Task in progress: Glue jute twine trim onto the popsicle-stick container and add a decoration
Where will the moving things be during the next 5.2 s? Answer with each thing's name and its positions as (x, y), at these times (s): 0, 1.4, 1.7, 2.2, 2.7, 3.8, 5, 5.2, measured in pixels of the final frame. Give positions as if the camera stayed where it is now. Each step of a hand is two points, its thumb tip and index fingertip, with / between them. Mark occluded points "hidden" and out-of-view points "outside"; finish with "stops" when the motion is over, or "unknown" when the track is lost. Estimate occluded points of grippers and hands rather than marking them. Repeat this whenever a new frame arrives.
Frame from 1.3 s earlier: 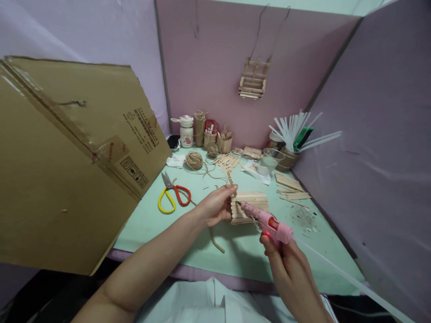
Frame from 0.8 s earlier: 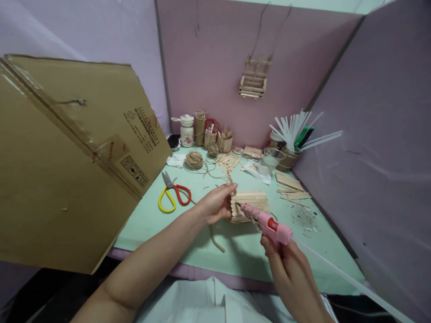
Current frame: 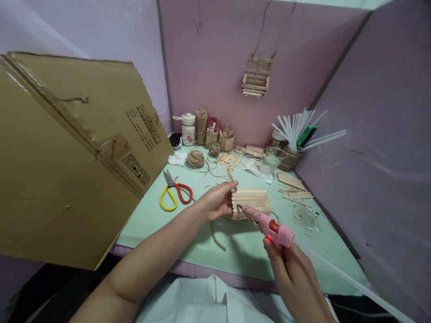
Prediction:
pink hot glue gun: (273, 228) (274, 234) (273, 234) (272, 234) (271, 234) (293, 214) stops
right hand: (267, 240)/(263, 241) (267, 245)/(265, 247) (266, 246)/(262, 245) (265, 247)/(261, 244) (265, 246)/(261, 233) (291, 216)/(293, 207) (246, 220)/(241, 219) (245, 220)/(241, 221)

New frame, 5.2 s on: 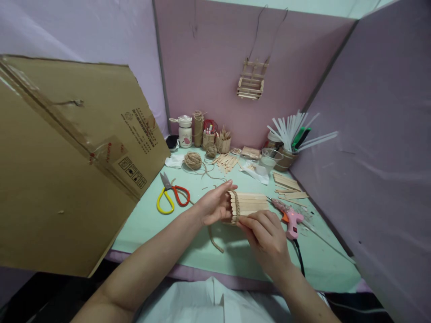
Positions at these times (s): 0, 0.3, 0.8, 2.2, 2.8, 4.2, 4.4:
popsicle-stick container with twine trim: (247, 206) (247, 206) (250, 206) (255, 193) (255, 195) (232, 199) (233, 199)
left hand: (232, 181)/(239, 187) (232, 181)/(239, 187) (240, 187)/(240, 186) (257, 205)/(241, 166) (254, 194)/(245, 168) (224, 174)/(230, 175) (225, 175)/(230, 174)
right hand: (242, 221)/(239, 222) (242, 223)/(236, 220) (239, 232)/(235, 216) (255, 203)/(260, 181) (269, 195)/(267, 183) (249, 183)/(245, 178) (250, 182)/(246, 181)

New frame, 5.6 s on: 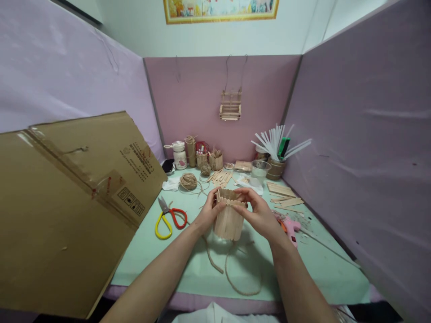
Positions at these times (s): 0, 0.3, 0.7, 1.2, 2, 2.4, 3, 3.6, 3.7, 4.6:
left hand: (224, 202)/(220, 188) (224, 200)/(222, 189) (232, 217)/(223, 187) (239, 221)/(224, 187) (241, 221)/(221, 187) (242, 220)/(220, 187) (243, 219)/(219, 187) (242, 218)/(220, 186) (242, 218)/(219, 186) (238, 215)/(215, 184)
right hand: (234, 203)/(234, 192) (238, 207)/(237, 188) (240, 207)/(238, 193) (237, 208)/(235, 198) (235, 211)/(236, 208) (234, 210)/(236, 209) (235, 211)/(235, 205) (236, 213)/(232, 198) (235, 212)/(233, 198) (232, 216)/(239, 188)

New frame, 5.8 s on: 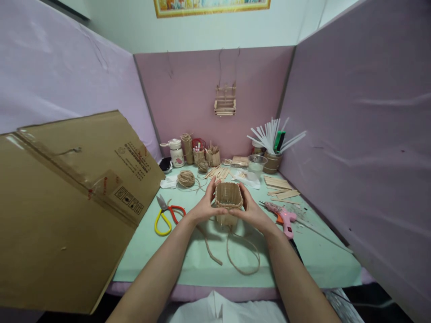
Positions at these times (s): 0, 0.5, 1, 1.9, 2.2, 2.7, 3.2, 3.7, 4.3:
left hand: (227, 212)/(214, 175) (225, 207)/(214, 176) (226, 223)/(221, 182) (212, 200)/(223, 189) (215, 195)/(224, 184) (219, 198)/(215, 179) (219, 195)/(218, 184) (222, 198)/(217, 180) (222, 204)/(223, 194)

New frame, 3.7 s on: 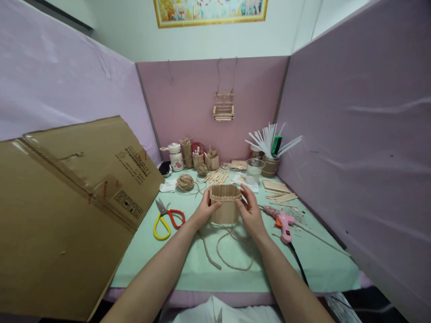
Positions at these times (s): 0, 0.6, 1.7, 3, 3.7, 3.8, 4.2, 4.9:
left hand: (221, 202)/(216, 184) (221, 208)/(222, 198) (228, 211)/(213, 179) (218, 190)/(210, 197) (218, 193)/(211, 196) (219, 191)/(215, 192) (219, 191)/(220, 189) (224, 188)/(226, 182)
right hand: (237, 198)/(240, 184) (241, 203)/(236, 200) (227, 206)/(239, 181) (236, 187)/(246, 197) (232, 187)/(242, 194) (231, 187)/(238, 190) (230, 189)/(234, 188) (229, 186)/(228, 186)

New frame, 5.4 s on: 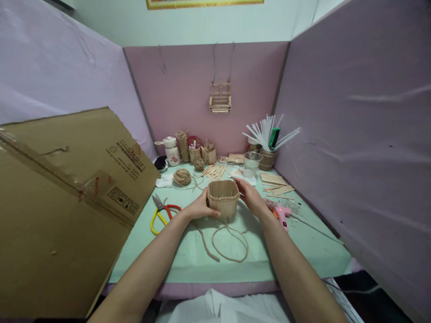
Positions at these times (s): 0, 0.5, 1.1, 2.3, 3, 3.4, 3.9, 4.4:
popsicle-stick container with twine trim: (223, 200) (216, 192) (189, 174) (224, 177) (188, 164) (177, 168) (191, 175) (192, 175)
thick piece of jute twine: (202, 236) (202, 236) (202, 236) (202, 236) (202, 236) (212, 203) (250, 186) (245, 180)
thin length of jute twine: (230, 242) (230, 242) (230, 242) (216, 235) (201, 182) (201, 182) hidden hidden
left hand: (222, 215)/(217, 184) (212, 192)/(211, 185) (188, 177)/(191, 173) (228, 186)/(221, 173) (188, 171)/(190, 167) (180, 173)/(180, 168) (191, 179)/(193, 176) (190, 178)/(193, 176)
right hand: (240, 182)/(232, 178) (227, 192)/(224, 181) (224, 198)/(224, 191) (216, 223)/(215, 226) (197, 219)/(200, 215) (226, 202)/(224, 204) (251, 183)/(253, 187) (253, 184)/(255, 189)

